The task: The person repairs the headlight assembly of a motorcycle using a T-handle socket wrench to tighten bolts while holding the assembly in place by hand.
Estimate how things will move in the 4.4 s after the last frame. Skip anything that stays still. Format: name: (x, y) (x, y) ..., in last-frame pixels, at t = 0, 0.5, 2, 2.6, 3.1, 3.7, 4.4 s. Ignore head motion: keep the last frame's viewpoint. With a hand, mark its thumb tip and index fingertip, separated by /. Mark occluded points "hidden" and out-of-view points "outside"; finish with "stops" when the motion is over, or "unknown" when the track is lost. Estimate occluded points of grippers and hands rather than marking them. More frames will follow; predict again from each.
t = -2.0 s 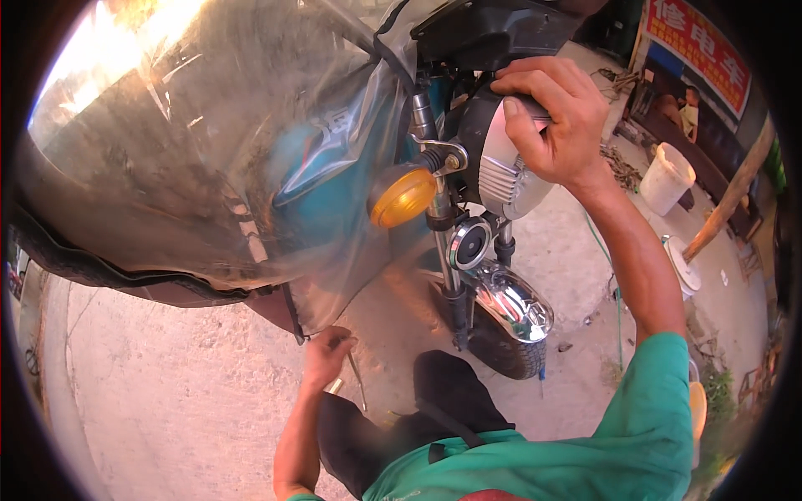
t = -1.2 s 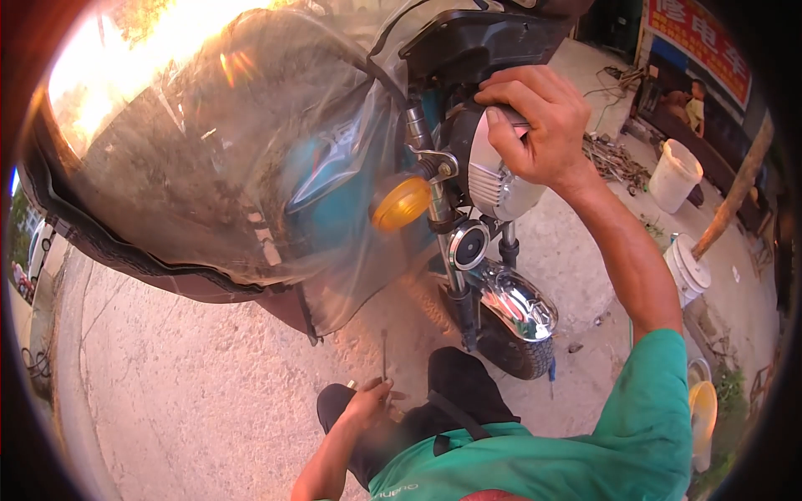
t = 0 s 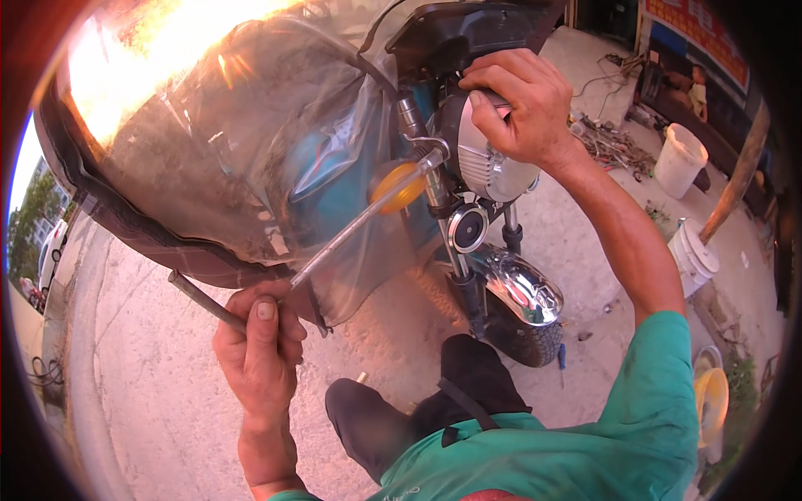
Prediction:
metal T-handle socket wrench: (341, 237) (361, 243) (332, 255) (329, 239) (336, 245) (329, 264) (340, 258)
left hand: (258, 302)/(279, 290) (283, 326)/(295, 309) (277, 356)/(266, 311) (268, 317)/(211, 280) (268, 319)/(264, 291) (305, 325)/(279, 303) (285, 339)/(285, 309)

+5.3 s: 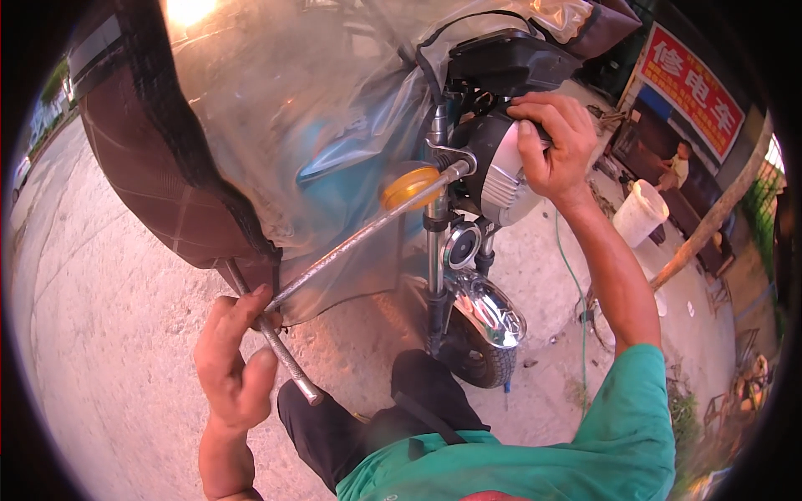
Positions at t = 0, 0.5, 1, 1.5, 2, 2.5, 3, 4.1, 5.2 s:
left hand: (274, 334)/(265, 295) (266, 324)/(225, 279) (260, 333)/(261, 292) (264, 328)/(249, 291) (246, 311)/(247, 283) (273, 342)/(261, 299) (275, 330)/(249, 281) (253, 318)/(248, 286) (284, 316)/(286, 279)

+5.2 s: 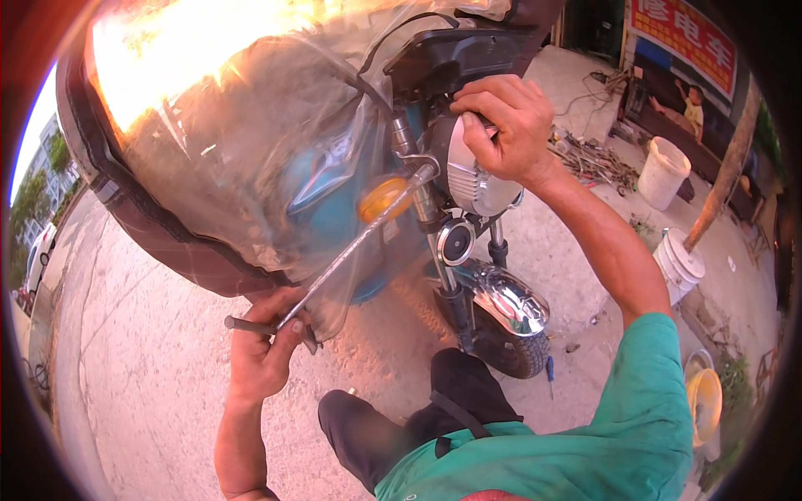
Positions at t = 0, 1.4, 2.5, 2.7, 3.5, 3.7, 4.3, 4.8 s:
metal T-handle socket wrench: (341, 257) (339, 252) (347, 241) (340, 246) (335, 251) stops
left hand: (295, 326)/(293, 296) (291, 331)/(235, 289) (299, 299)/(308, 285) (299, 299)/(292, 277) (296, 302)/(297, 272) (291, 305)/(298, 278) (295, 328)/(271, 302) (265, 320)/(268, 305)

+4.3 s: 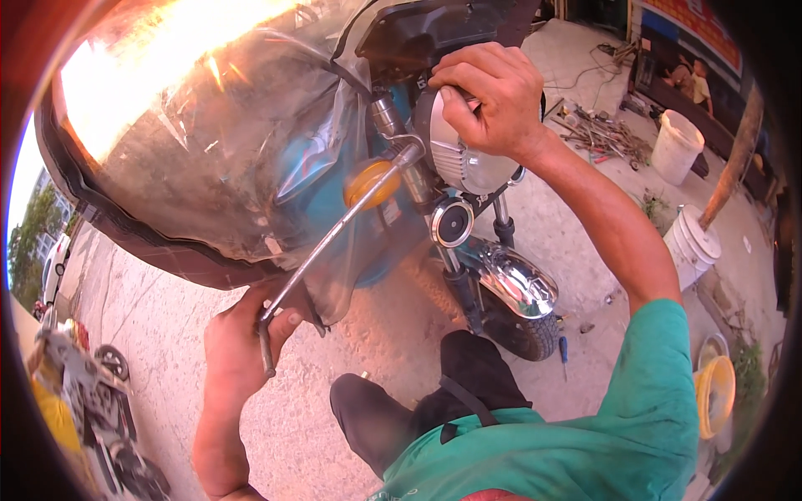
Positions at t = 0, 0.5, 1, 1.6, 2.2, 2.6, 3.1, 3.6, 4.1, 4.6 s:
left hand: (289, 318)/(267, 294) (257, 313)/(261, 297) (259, 302)/(239, 269) (249, 300)/(222, 262) (242, 286)/(247, 269) (225, 279)/(249, 272) (237, 292)/(253, 276) (272, 301)/(277, 289) (277, 298)/(282, 291) (254, 293)/(281, 263)

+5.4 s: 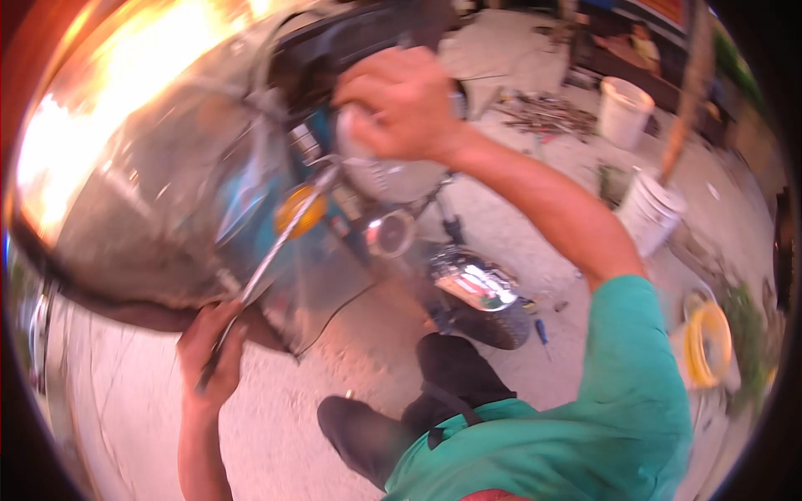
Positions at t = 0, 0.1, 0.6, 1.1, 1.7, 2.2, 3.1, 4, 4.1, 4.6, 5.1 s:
metal T-handle socket wrench: (267, 261) (252, 266) (253, 267) (258, 281) (260, 260) (257, 283) (257, 280) (260, 275) (259, 278) (258, 284) (256, 286)
left hand: (234, 335)/(228, 307) (226, 345)/(218, 312) (222, 338)/(218, 305) (237, 347)/(230, 316) (224, 345)/(218, 319) (219, 352)/(212, 331) (215, 341)/(220, 321) (232, 332)/(227, 316) (238, 336)/(222, 319) (248, 344)/(236, 309) (237, 333)/(230, 304)

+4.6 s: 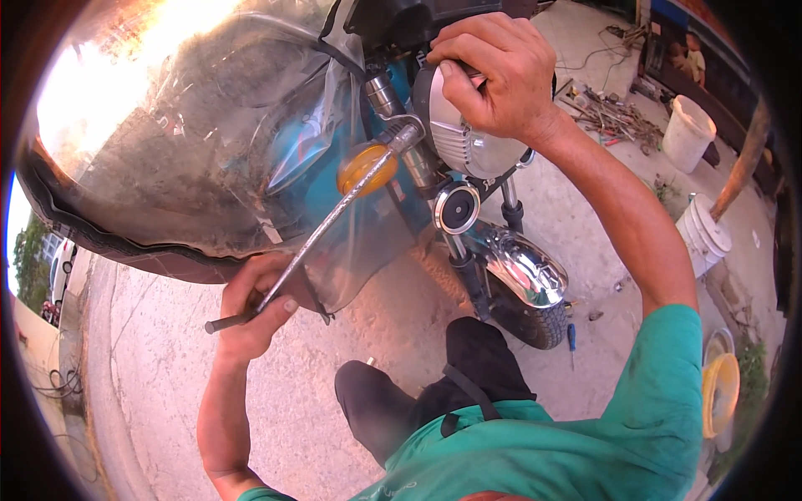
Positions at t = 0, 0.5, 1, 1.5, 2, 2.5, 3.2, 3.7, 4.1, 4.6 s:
metal T-handle socket wrench: (313, 235) (311, 237) (313, 241) (315, 240) (351, 341) (474, 318) (567, 272) (579, 249) (614, 255) (605, 249)
left hand: (290, 298)/(284, 259) (280, 284)/(279, 253) (285, 292)/(284, 259) (284, 301)/(283, 270) (314, 337)/(323, 330) (452, 347)/(459, 324) (481, 93)/(455, 65) (455, 67)/(417, 33) (445, 62)/(410, 29) (436, 62)/(402, 32)
right hand: (453, 64)/(441, 57) (453, 65)/(441, 57) (454, 66)/(440, 59) (453, 63)/(442, 58) (454, 73)/(451, 64) (490, 334)/(494, 296) (554, 279)/(540, 286) (577, 234)/(551, 258) (610, 246)/(597, 267) (598, 245)/(589, 254)

